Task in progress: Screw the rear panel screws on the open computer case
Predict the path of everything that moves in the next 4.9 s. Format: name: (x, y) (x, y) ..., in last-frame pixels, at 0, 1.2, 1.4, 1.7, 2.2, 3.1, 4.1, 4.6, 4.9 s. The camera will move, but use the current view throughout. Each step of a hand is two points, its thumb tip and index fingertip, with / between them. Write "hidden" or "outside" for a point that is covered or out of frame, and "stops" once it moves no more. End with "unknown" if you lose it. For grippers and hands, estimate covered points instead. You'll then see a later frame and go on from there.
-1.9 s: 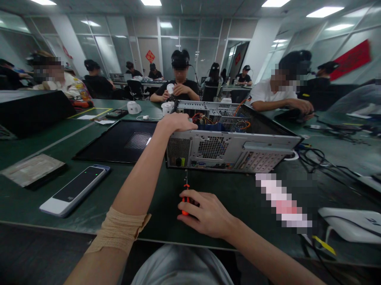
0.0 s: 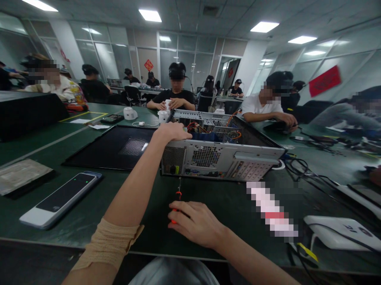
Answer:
right hand: (170, 226)/(172, 217) (165, 226)/(164, 209) (167, 224)/(165, 212) (173, 220)/(168, 215) (167, 228)/(168, 214) (168, 227)/(169, 213) (170, 226)/(170, 211) (170, 226)/(167, 211) (170, 228)/(171, 214)

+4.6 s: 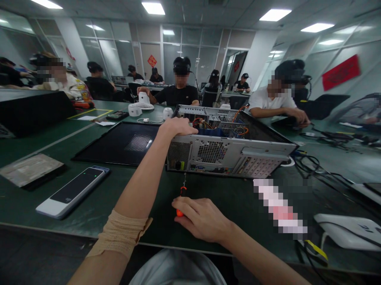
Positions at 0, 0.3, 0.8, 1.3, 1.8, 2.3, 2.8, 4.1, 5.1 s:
right hand: (176, 220)/(173, 206) (176, 223)/(177, 209) (179, 219)/(177, 210) (181, 218)/(179, 213) (189, 215)/(178, 210) (176, 223)/(180, 206) (177, 220)/(176, 209) (180, 216)/(173, 209) (177, 218)/(174, 209)

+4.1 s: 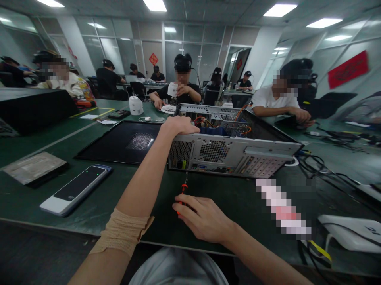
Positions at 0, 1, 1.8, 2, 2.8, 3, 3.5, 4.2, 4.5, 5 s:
right hand: (181, 215)/(174, 208) (178, 217)/(175, 208) (179, 219)/(178, 208) (178, 218)/(175, 206) (178, 220)/(180, 207) (178, 220)/(180, 209) (179, 218)/(178, 210) (179, 217)/(177, 211) (175, 223)/(177, 205) (179, 215)/(175, 208)

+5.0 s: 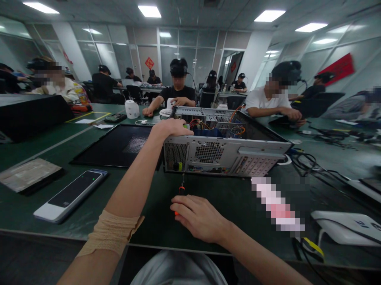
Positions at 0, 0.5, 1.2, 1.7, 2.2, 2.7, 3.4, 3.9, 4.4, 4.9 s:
right hand: (176, 217)/(172, 210) (175, 222)/(175, 209) (176, 222)/(174, 205) (174, 227)/(176, 206) (175, 223)/(173, 211) (177, 219)/(172, 211) (174, 222)/(173, 209) (175, 221)/(174, 210) (178, 221)/(173, 216) (184, 217)/(176, 211)

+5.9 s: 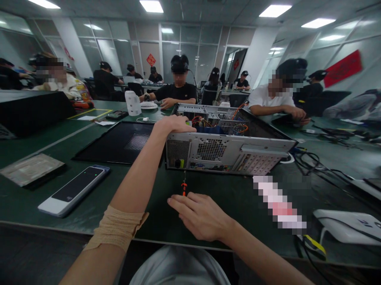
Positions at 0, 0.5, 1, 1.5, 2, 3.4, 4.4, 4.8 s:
orange and black screwdriver: (184, 195) (182, 199) (183, 199) (181, 200) (181, 202) (195, 188) (213, 191) (203, 184)
left hand: (195, 132)/(187, 122) (194, 132)/(188, 121) (195, 132)/(188, 121) (194, 131)/(187, 121) (194, 131)/(187, 122) (194, 127)/(188, 125) (162, 162)/(163, 162) (177, 173)/(177, 174)
right hand: (180, 216)/(167, 202) (184, 216)/(176, 207) (184, 216)/(176, 207) (179, 218)/(176, 201) (177, 222)/(176, 202) (193, 191)/(192, 188) (212, 190)/(208, 189) (207, 184)/(202, 183)

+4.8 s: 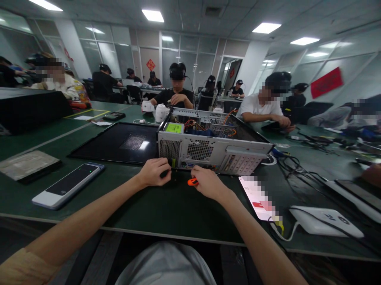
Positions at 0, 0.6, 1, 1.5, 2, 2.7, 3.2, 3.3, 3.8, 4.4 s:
orange and black screwdriver: (194, 182) (192, 175) (185, 170) (184, 175) (187, 182) (178, 185) (174, 185) stops
left hand: (170, 171)/(170, 172) (175, 175)/(178, 170) (174, 171)/(175, 167) (175, 171)/(176, 169) (169, 162)/(172, 162) (164, 151)/(162, 157) (159, 151)/(161, 154) (158, 150)/(161, 153) (160, 152)/(165, 154) (159, 148)/(163, 150)
right hand: (198, 182)/(193, 181) (187, 176)/(185, 178) (176, 170)/(178, 173) (178, 172)/(181, 177) (172, 177)/(183, 179) (173, 181)/(171, 181) (173, 181)/(166, 179) (172, 182)/(165, 179) (169, 182)/(163, 178) (169, 182)/(161, 179)

